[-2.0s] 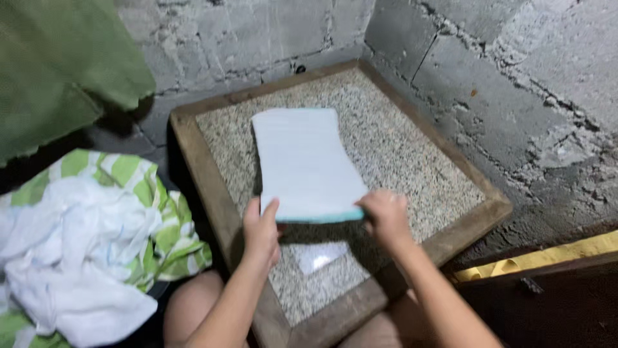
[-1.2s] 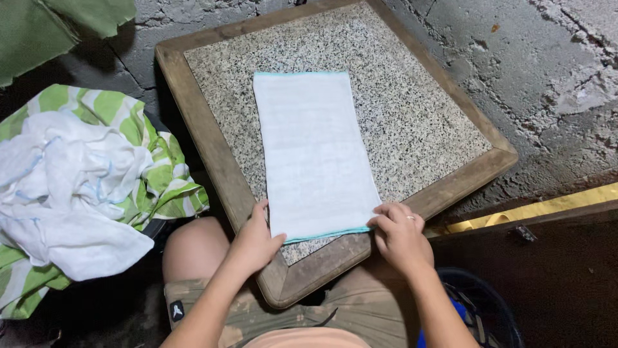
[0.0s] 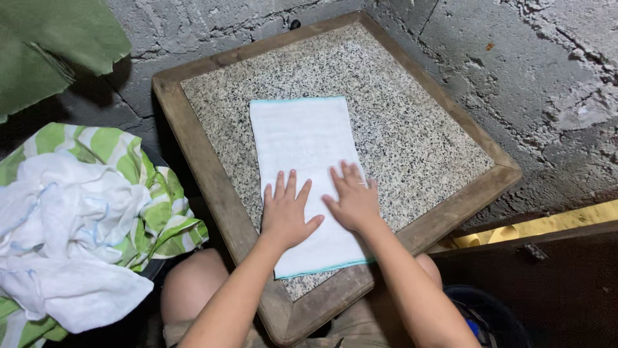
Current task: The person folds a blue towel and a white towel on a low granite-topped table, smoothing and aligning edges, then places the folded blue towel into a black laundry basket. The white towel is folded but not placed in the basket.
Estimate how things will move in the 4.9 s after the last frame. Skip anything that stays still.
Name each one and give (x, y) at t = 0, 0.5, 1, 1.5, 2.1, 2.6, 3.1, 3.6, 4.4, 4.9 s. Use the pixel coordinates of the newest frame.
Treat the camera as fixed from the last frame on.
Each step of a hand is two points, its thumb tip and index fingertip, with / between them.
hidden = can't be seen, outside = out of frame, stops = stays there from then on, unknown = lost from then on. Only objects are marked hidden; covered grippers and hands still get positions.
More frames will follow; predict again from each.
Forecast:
white towel with turquoise trim: (309, 180) (309, 180) (309, 180) (309, 180) (309, 180) (309, 180) (309, 180) (312, 170) (315, 174) (321, 199)
left hand: (321, 219)/(307, 180) (305, 190)/(299, 162) (300, 154)/(293, 126) (300, 135)/(293, 111) (316, 168)/(300, 137) (320, 215)/(312, 183) (277, 275)/(281, 248) (288, 240)/(288, 234) (278, 249)/(283, 240) (271, 286)/(272, 280)
right hand: (323, 198)/(334, 169) (307, 185)/(312, 157) (295, 144)/(299, 120) (297, 128)/(303, 106) (313, 176)/(319, 145) (328, 232)/(334, 197) (392, 266)/(391, 242) (390, 242)/(387, 236) (375, 253)/(373, 233) (392, 281)/(388, 272)

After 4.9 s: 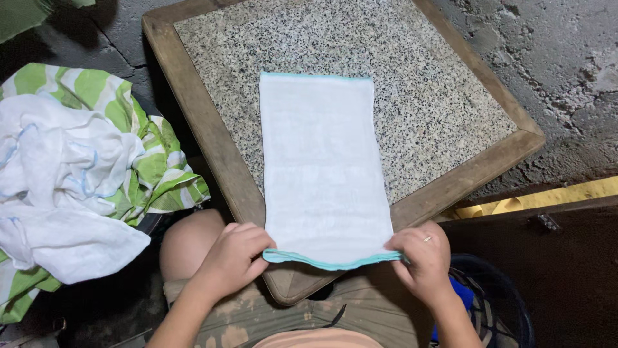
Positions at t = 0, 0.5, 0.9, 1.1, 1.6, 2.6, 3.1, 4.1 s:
white towel with turquoise trim: (323, 168) (318, 149) (318, 142) (318, 143) (314, 145) (314, 145) (314, 145) (321, 171)
left hand: (269, 257)/(270, 250) (268, 168)/(262, 168) (272, 153)/(264, 152) (272, 154)/(263, 153) (304, 172)/(290, 145) (302, 183)/(291, 147) (264, 221)/(265, 193) (274, 221)/(276, 204)
right hand: (395, 255)/(391, 246) (373, 172)/(380, 169) (372, 160)/(379, 158) (372, 158)/(379, 157) (354, 162)/(370, 144) (329, 184)/(340, 152) (362, 216)/(359, 194) (376, 227)/(377, 218)

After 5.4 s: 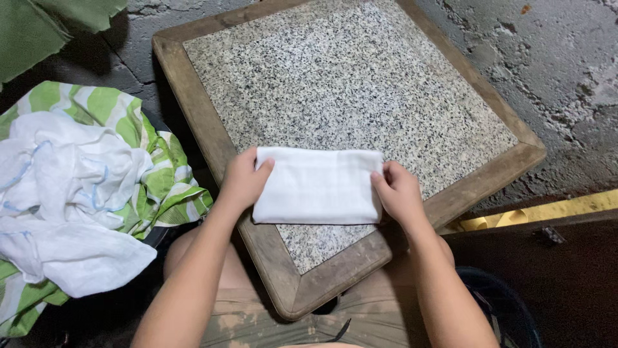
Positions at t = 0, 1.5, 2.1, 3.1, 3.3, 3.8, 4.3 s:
white towel with turquoise trim: (318, 187) (318, 190) (310, 177) (314, 169) stops
left hand: (273, 162)/(266, 161) (317, 193)/(323, 166) (301, 191)/(284, 155) (330, 208)/(301, 171) (323, 241)/(319, 191) (320, 239)/(320, 201) (314, 221)/(314, 208)
right hand: (374, 176)/(378, 175) (311, 193)/(323, 156) (321, 174)/(326, 137) (338, 203)/(331, 178) (357, 234)/(351, 211) (356, 203)/(355, 199) (345, 229)/(347, 209)

